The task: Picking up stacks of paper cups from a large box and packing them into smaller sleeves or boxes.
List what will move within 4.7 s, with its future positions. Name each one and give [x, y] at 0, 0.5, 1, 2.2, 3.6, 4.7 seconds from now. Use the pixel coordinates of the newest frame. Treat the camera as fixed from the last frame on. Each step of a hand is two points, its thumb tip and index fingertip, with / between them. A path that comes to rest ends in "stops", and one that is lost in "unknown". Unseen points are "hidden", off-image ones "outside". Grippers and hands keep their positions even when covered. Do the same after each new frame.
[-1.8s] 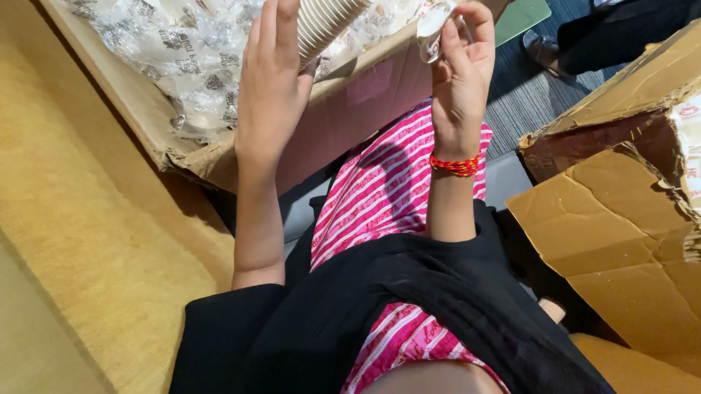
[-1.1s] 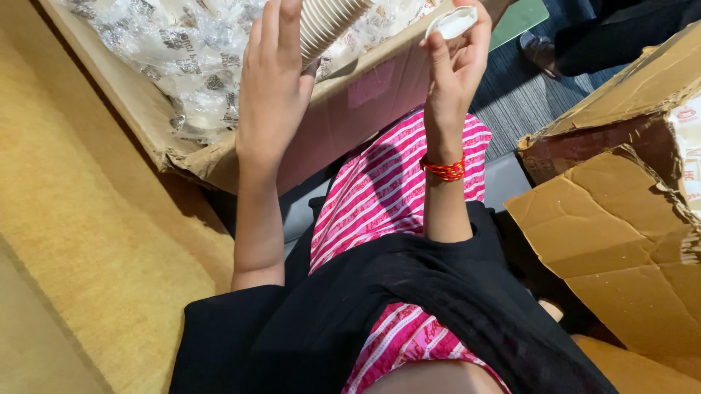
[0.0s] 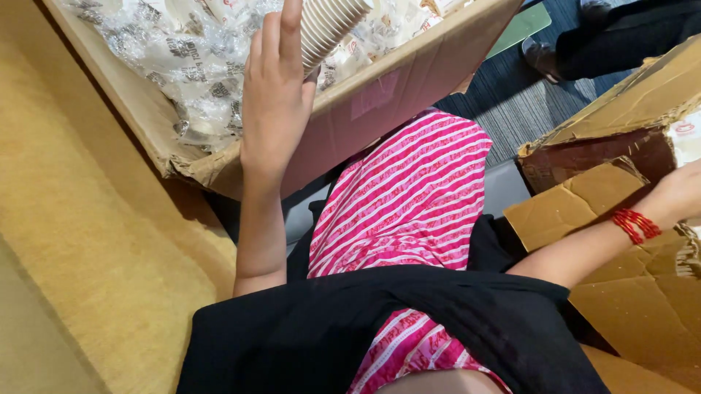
tall stack of white paper cups: [326, 27] [339, 35] [329, 23] [352, 34] [511, 78] [449, 71]
left hand: [305, 80]/[293, 0] [307, 80]/[302, 1] [315, 81]/outside [308, 72]/[322, 6] unknown

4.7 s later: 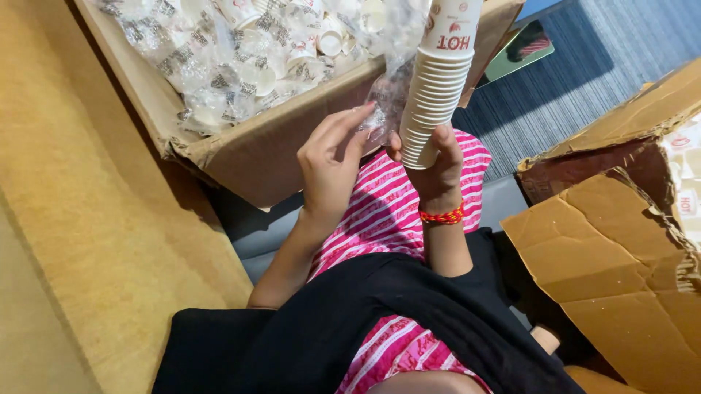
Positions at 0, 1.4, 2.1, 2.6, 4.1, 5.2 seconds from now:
tall stack of white paper cups: [438, 79] [426, 107] [420, 113] [404, 133] [395, 139] [369, 132]
clear printed plastic sleeve: [392, 77] [388, 110] [354, 55] [355, 46] [348, 60] [363, 66]
left hand: [363, 135]/[369, 106] [373, 138]/[373, 128] [322, 85]/[319, 80] [330, 52]/[324, 54] [358, 120]/[353, 124] [374, 132]/[337, 74]
right hand: [440, 129]/[411, 101] [429, 151]/[401, 121] [427, 151]/[401, 126] [416, 175]/[392, 142] [403, 177]/[402, 124] [380, 194]/[378, 140]

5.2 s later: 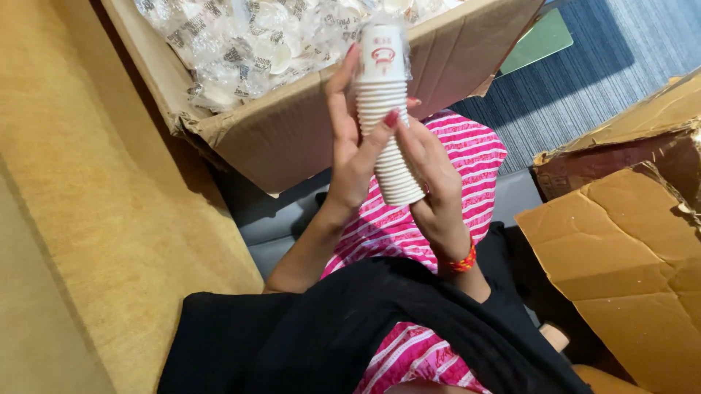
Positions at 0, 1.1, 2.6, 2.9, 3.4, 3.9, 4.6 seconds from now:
tall stack of white paper cups: [386, 115] [392, 133] [413, 47] outside [363, 8] [374, 5] outside
clear printed plastic sleeve: [383, 44] [417, 54] [416, 41] outside outside [375, 1] outside
left hand: [392, 113]/[356, 51] [391, 173]/[392, 96] [403, 51]/[397, 9] [371, 15]/outside [327, 5]/outside [328, 59]/[334, 39] [348, 83]/[354, 67]
right hand: [393, 181]/[396, 124] [442, 98]/[443, 98] [459, 25]/[464, 19] outside [397, 5]/outside [399, 44]/[399, 29] [397, 72]/[398, 58]

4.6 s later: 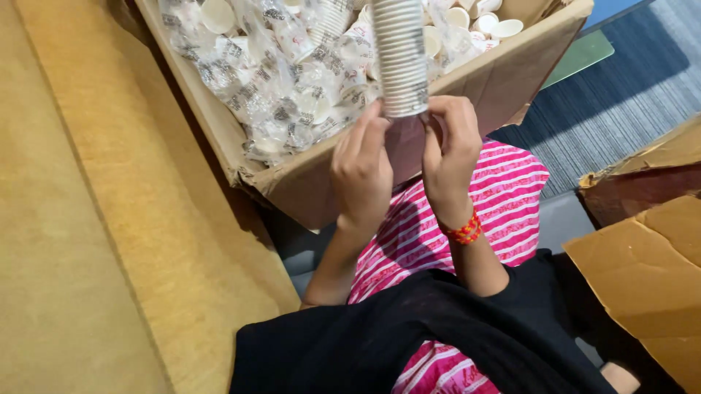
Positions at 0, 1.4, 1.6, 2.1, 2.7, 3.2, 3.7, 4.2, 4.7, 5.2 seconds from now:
tall stack of white paper cups: [400, 53] [396, 204] [394, 205] [445, 188] [451, 186] [451, 200] [510, 243] [504, 233] [571, 182] [633, 25]
clear printed plastic sleeve: [400, 53] [393, 204] [392, 205] [459, 181] [456, 181] [451, 200] [510, 245] [504, 235] [571, 184] [633, 25]
left hand: [379, 133]/[384, 120] [461, 207]/[466, 201] [462, 202]/[463, 198] [463, 221]/[465, 147] [469, 214]/[457, 170] [465, 219]/[470, 175] [463, 190]/[468, 187] [455, 179]/[457, 181] [442, 166]/[447, 152] [312, 93]/[305, 83]
right hand: [425, 120]/[426, 108] [446, 233]/[441, 223] [459, 232]/[453, 225] [472, 205]/[470, 197] [476, 189]/[481, 178] [457, 201]/[462, 203] [507, 167]/[490, 179] [492, 171]/[490, 160] [502, 164]/[531, 131] [621, 5]/[640, 10]

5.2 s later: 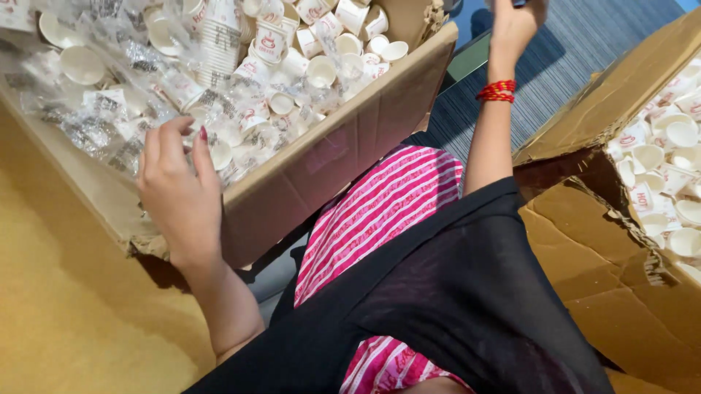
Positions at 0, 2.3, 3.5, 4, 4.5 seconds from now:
left hand: [201, 134]/[190, 126] [131, 172]/[122, 165] [129, 171]/[124, 160] [111, 196]/[109, 183] [111, 196]/[102, 190]

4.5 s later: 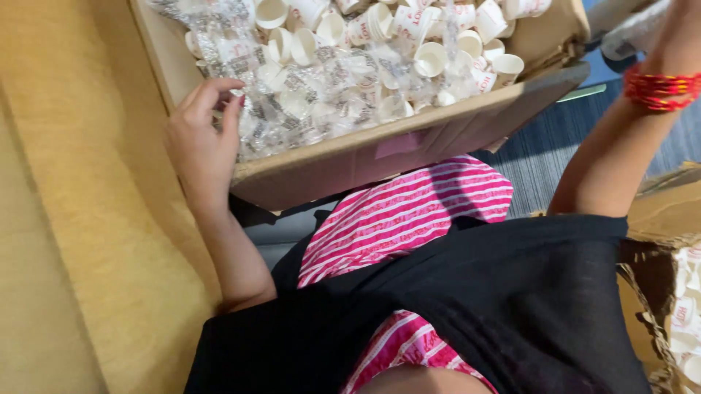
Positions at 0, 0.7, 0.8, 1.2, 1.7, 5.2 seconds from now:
bunch of empty plastic sleeves: [301, 98] [301, 98] [301, 98] [278, 57] outside hidden
short stack of white paper cups: [369, 25] [369, 25] [369, 25] [369, 25] [369, 25] [301, 88]
left hand: [238, 98]/[233, 89] [277, 152]/[266, 96] [276, 150]/[266, 99] [250, 91]/[249, 80] [193, 60]/[161, 36] [291, 112]/[259, 70]
right hand: [489, 8]/outside [443, 10]/outside [453, 16]/outside unknown

